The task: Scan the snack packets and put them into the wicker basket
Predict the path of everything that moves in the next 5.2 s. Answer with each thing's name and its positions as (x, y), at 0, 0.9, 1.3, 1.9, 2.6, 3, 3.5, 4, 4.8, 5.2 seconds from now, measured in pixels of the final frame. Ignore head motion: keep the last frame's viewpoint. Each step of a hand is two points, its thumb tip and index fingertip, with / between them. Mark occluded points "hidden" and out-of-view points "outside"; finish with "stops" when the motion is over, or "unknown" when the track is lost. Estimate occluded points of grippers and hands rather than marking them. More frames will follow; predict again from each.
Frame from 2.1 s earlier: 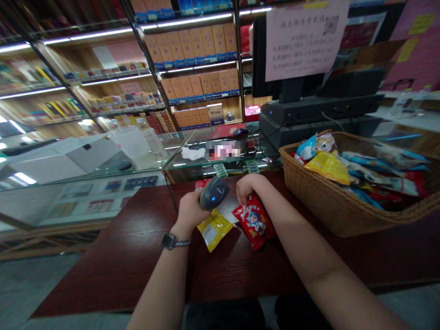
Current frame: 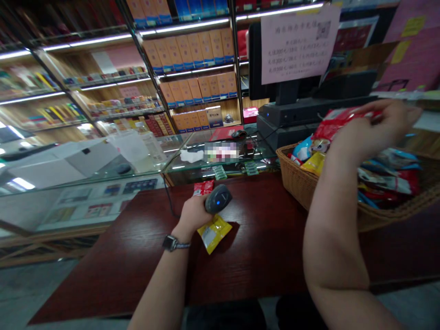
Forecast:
gray handheld barcode scanner: (218, 199) (205, 190) (204, 189) (208, 192) (214, 197) (217, 198) (215, 197) (194, 187) (206, 191) (215, 201)
large red cartoon snack packet: (340, 124) (364, 191) stops
yellow snack packet: (214, 233) (214, 233) (215, 230) (232, 176) (244, 163) (278, 119) (303, 134) (325, 147) stops
small red snack packet: (203, 188) (203, 188) (203, 188) (203, 188) (203, 188) (203, 188) (203, 188) (209, 192) (228, 182) (228, 179)
left hand: (212, 210)/(213, 204) (209, 200)/(203, 192) (205, 199)/(202, 194) (208, 202)/(206, 197) (209, 208)/(211, 204) (211, 208)/(215, 201) (210, 207)/(213, 197) (199, 195)/(194, 194) (205, 201)/(204, 194) (209, 210)/(212, 206)
right hand: (358, 125)/(358, 116) (224, 205)/(227, 203) (212, 230)/(217, 220) (230, 175)/(230, 169) (242, 160)/(243, 155) (277, 124)/(280, 109) (296, 121)/(306, 107) (204, 209)/(203, 192) (234, 178)/(231, 175) (241, 177)/(236, 170)

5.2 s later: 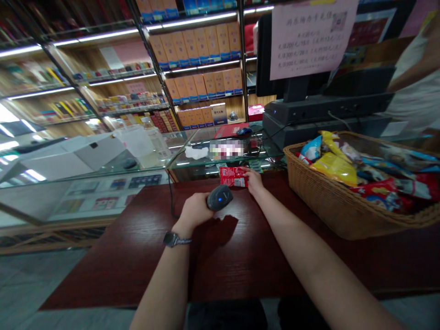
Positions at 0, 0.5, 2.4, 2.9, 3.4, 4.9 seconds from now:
gray handheld barcode scanner: (219, 198) (220, 198) (209, 197) (212, 202) (215, 200) (152, 186)
wicker basket: (362, 188) (362, 188) (362, 188) (364, 186) hidden (233, 186)
small red snack packet: (233, 177) (233, 177) (356, 140) (356, 140) hidden hidden
left hand: (214, 206)/(216, 203) (214, 208)/(215, 205) (207, 204)/(210, 191) (209, 207)/(210, 194) (213, 206)/(215, 193) (171, 184)/(170, 185)
right hand: (246, 174)/(241, 168) (244, 174)/(240, 168) (253, 197)/(241, 182) outside unknown

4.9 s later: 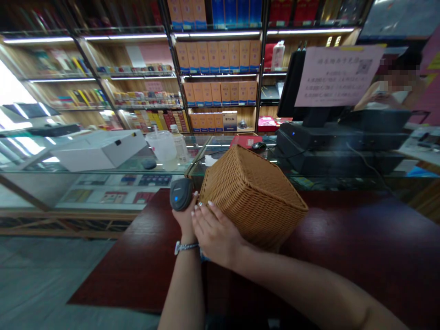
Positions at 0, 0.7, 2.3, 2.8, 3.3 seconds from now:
gray handheld barcode scanner: (181, 193) hidden (196, 192) (184, 194) (181, 192)
wicker basket: (251, 200) (256, 200) (258, 196) (244, 185) (240, 190)
right hand: (196, 234)/(193, 215) (240, 223)/(231, 200) (284, 201)/(283, 173) (269, 184)/(267, 169) (259, 225)/(250, 191)

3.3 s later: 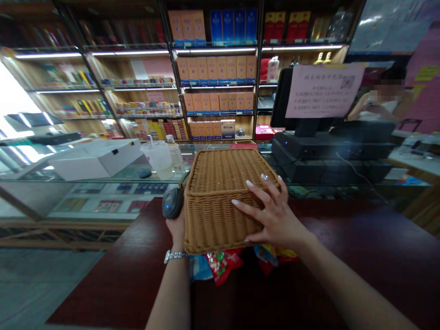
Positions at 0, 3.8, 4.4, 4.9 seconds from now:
gray handheld barcode scanner: (173, 203) hidden (205, 195) (214, 194)
wicker basket: (232, 200) (366, 224) stops
right hand: (247, 237)/(237, 203) (257, 197)/(253, 189) (259, 184)/(255, 183) (272, 174)/(268, 176)

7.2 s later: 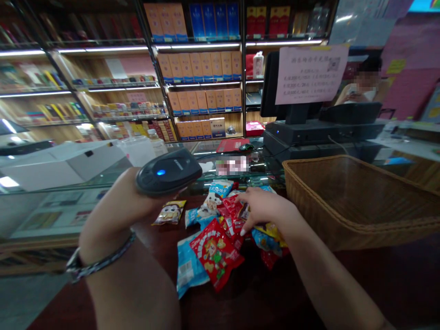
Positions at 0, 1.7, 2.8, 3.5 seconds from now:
gray handheld barcode scanner: (168, 172) (222, 158) hidden (221, 171)
yellow snack packet: (265, 223) (257, 158) (241, 155) (270, 143)
left hand: (181, 194)/(179, 185) (239, 176)/(232, 168) unknown
right hand: (244, 234)/(236, 201) (269, 155)/(270, 142) (254, 176)/(248, 144) (267, 162)/(268, 136)

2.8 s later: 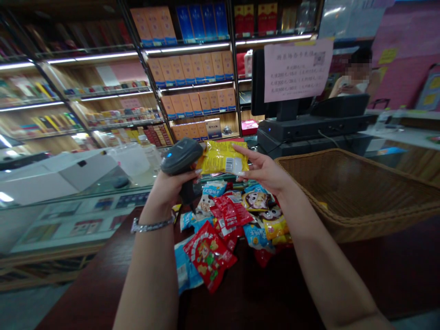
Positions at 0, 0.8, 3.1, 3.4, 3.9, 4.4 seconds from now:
gray handheld barcode scanner: hidden (208, 174) (120, 188) (184, 184) (214, 182) (203, 177)
yellow snack packet: (223, 158) (253, 143) hidden (325, 196) stops
yellow snack packet: hidden hidden (175, 187) (241, 166) (255, 156) (286, 137)
right hand: (241, 177)/(235, 145) (255, 162)/(255, 135) (196, 175)/(193, 176) (247, 159)/(246, 161) (260, 151)/(256, 153) (290, 141)/(288, 136)

